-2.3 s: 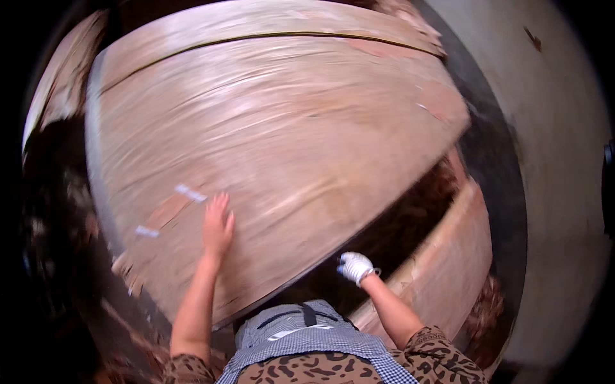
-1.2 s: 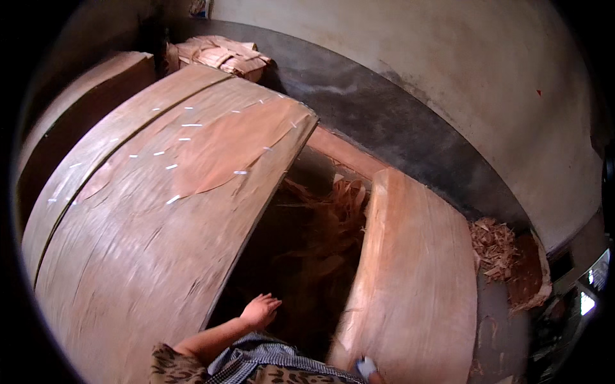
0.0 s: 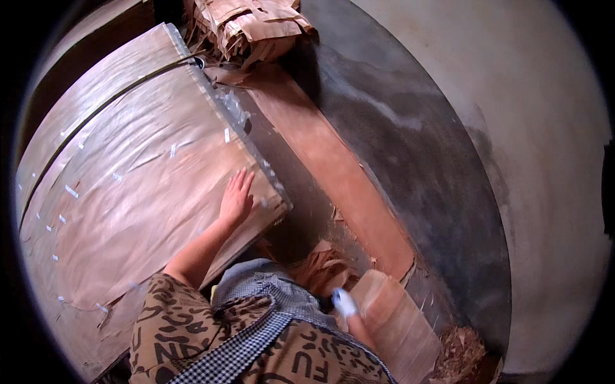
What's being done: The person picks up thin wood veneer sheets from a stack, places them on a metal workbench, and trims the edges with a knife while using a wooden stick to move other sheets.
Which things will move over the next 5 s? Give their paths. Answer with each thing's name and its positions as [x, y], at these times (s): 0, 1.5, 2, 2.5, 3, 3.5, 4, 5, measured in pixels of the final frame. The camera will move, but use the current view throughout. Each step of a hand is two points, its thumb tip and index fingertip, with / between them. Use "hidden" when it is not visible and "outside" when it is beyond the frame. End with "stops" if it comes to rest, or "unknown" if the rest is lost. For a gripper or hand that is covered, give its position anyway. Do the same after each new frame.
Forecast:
long bamboo stick: [82, 125] [82, 125] [108, 107] [182, 149] [301, 220] [277, 242] [192, 203] [193, 64]
large veneer sheet with taped patches: [125, 182] [125, 182] [125, 182] [125, 182] [125, 182] [103, 174] [113, 130] [99, 100]
small dark knife: hidden hidden [243, 68] hidden hidden hidden hidden [219, 53]
left hand: [249, 198]/[251, 175] [244, 131]/[232, 133] [266, 124]/[259, 126] [248, 139]/[240, 141] [248, 225]/[245, 237] [212, 231]/[215, 232] [142, 132]/[138, 143] [212, 197]/[209, 204]
right hand: [334, 293]/[335, 293] [215, 59]/[208, 57] [221, 72]/[213, 79] [255, 82]/[244, 87] [276, 86]/[271, 90] [277, 88]/[271, 93] [267, 85]/[263, 87] [200, 61]/[203, 62]

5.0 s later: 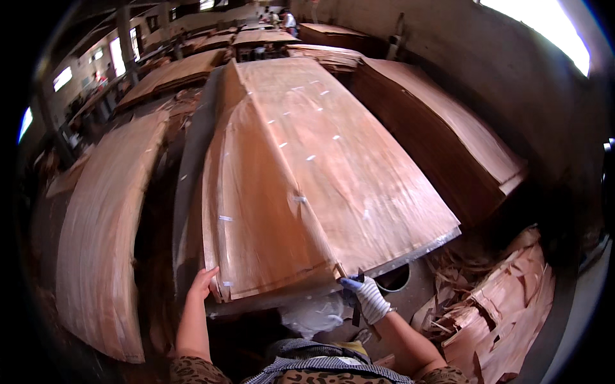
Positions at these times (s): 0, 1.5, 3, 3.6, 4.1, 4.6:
large veneer sheet with taped patches: [312, 168] [461, 144] [461, 141] [463, 140] [460, 142] [462, 155]
small dark knife: [357, 305] [538, 195] [523, 173] [520, 172] [517, 175] [517, 177]
left hand: [217, 268]/[220, 267] [479, 176]/[478, 183] [484, 183]/[480, 182] [470, 197]/[464, 198] [469, 195]/[463, 194] [471, 195]/[465, 199]
right hand: [343, 281]/[346, 286] [535, 184]/[533, 184] [520, 168]/[520, 168] [517, 166]/[518, 166] [513, 166]/[514, 167] [513, 168]/[512, 169]

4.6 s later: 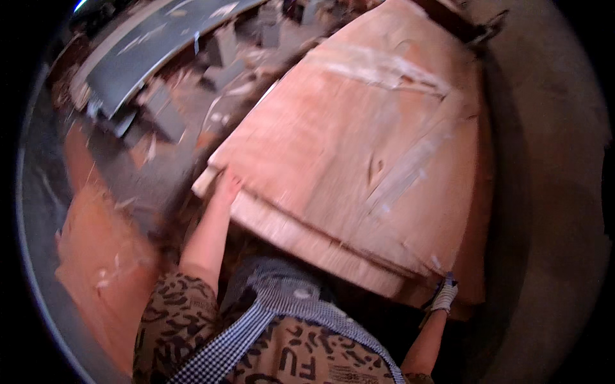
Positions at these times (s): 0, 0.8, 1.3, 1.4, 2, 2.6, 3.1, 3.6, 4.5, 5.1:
long bamboo stick: hidden hidden [414, 299] [405, 312] [445, 320] [478, 209] [437, 199] [436, 194] [361, 127] [432, 165]
large veneer sheet with taped patches: [360, 139] [352, 142] [361, 139] [370, 139] [404, 131] stops
small dark knife: [435, 295] [433, 287] hidden hidden hidden hidden [397, 271] [392, 273] hidden hidden
narrow curled veneer strip: hidden hidden hidden hidden [362, 164] [362, 164] [364, 147] [360, 115] [196, 176] [222, 112]
left hand: [226, 164]/[230, 166] [223, 176]/[223, 180] [229, 172]/[230, 184] [255, 180]/[259, 182] [302, 214]/[311, 199] [332, 187]/[333, 175] [361, 174]/[357, 177] [356, 133]/[356, 134] [150, 197]/[146, 198] [292, 137]/[292, 116]
right hand: [448, 272]/[446, 274] [428, 282]/[429, 281] [400, 329]/[404, 328] [378, 347]/[380, 345] [423, 354]/[425, 359] [424, 338]/[424, 342] [403, 256]/[402, 258] [397, 260]/[396, 262] [333, 285]/[338, 285] [388, 288]/[388, 295]

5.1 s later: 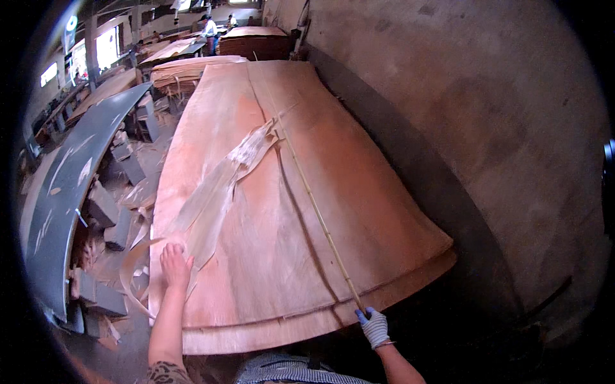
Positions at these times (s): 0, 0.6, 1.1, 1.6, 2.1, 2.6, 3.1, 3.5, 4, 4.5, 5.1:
long bamboo stick: [310, 197] [323, 189] [326, 196] [331, 200] [335, 197] [308, 188] [176, 216] [80, 227] [58, 208] [79, 132] [79, 132]
small dark knife: hidden hidden hidden hidden hidden hidden [254, 332] [122, 303] hidden hidden [185, 170]
wide torn veneer scrap: [216, 192] [224, 181] [221, 192] [242, 239] [252, 269] [145, 275] [102, 329] [88, 311] hidden hidden hidden
left hand: [191, 262]/[178, 247] [214, 219]/[194, 204] [200, 217]/[183, 207] [261, 249]/[266, 250] [223, 256]/[218, 249] [102, 311]/[104, 311] [78, 338]/[75, 336] [122, 338]/[122, 329] [82, 292]/[86, 294] [60, 272]/[58, 277] [122, 169]/[125, 169]
right hand: [356, 314]/[364, 316] [386, 344]/[386, 353] [387, 344]/[385, 353] [386, 344]/[386, 351] [394, 338]/[396, 346] [371, 313]/[374, 321] [235, 328]/[244, 336] [115, 304]/[123, 312] [94, 273]/[100, 276] [122, 201]/[125, 204] [182, 170]/[185, 169]

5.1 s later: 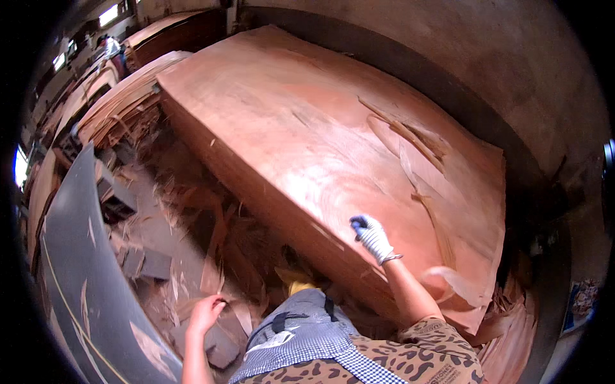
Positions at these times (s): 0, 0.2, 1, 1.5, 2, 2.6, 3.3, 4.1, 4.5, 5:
small dark knife: [358, 222] [370, 150] [360, 98] [356, 100] [359, 99] [359, 99] [361, 83] [432, 145] hidden hidden
crumpled veneer scraps: [408, 134] [408, 134] [408, 134] [408, 134] [408, 134] [408, 134] [408, 134] [409, 135] [449, 200] hidden
left hand: [222, 306]/[219, 299] [247, 246]/[245, 239] [243, 228]/[240, 230] [245, 223]/[240, 227] [245, 221]/[239, 226] [242, 219]/[236, 225] [235, 225]/[232, 230] [216, 190]/[218, 195] [251, 122]/[253, 116] [257, 116]/[259, 114]
right hand: [353, 225]/[351, 221] [365, 150]/[364, 149] [360, 100]/[361, 100] [358, 100]/[360, 100] [360, 98]/[362, 100] [358, 101]/[360, 100] [362, 83]/[364, 84] [428, 147]/[431, 149] [487, 230]/[489, 236] [370, 361]/[372, 367]

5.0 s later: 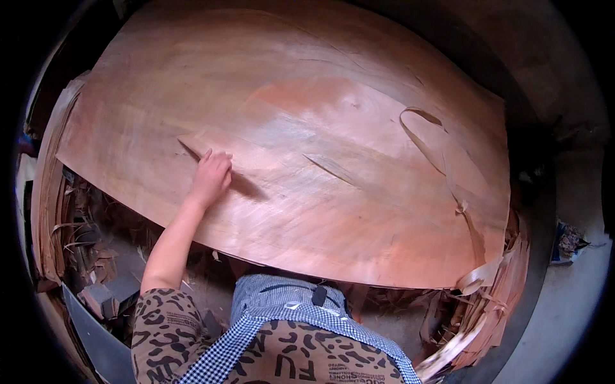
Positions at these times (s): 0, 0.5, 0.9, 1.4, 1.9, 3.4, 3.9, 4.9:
small dark knife: hidden hidden hidden [370, 69] [391, 48] hidden hidden hidden
looped veneer ribbon: [447, 173] [447, 173] [447, 173] [447, 173] [447, 173] [409, 313] hidden hidden
left hand: [225, 174]/[226, 169] [197, 264]/[194, 264] [244, 145]/[235, 122] [244, 159]/[235, 134] [237, 181]/[227, 156] [237, 101]/[237, 81] [404, 223]/[422, 213] [464, 300]/[463, 300]
right hand: [437, 356]/[438, 357] [394, 228]/[402, 214] [361, 98]/[360, 90] [344, 54]/[343, 51] [368, 31]/[369, 31] [351, 378]/[347, 382] [339, 362]/[340, 366] [392, 372]/[391, 375]

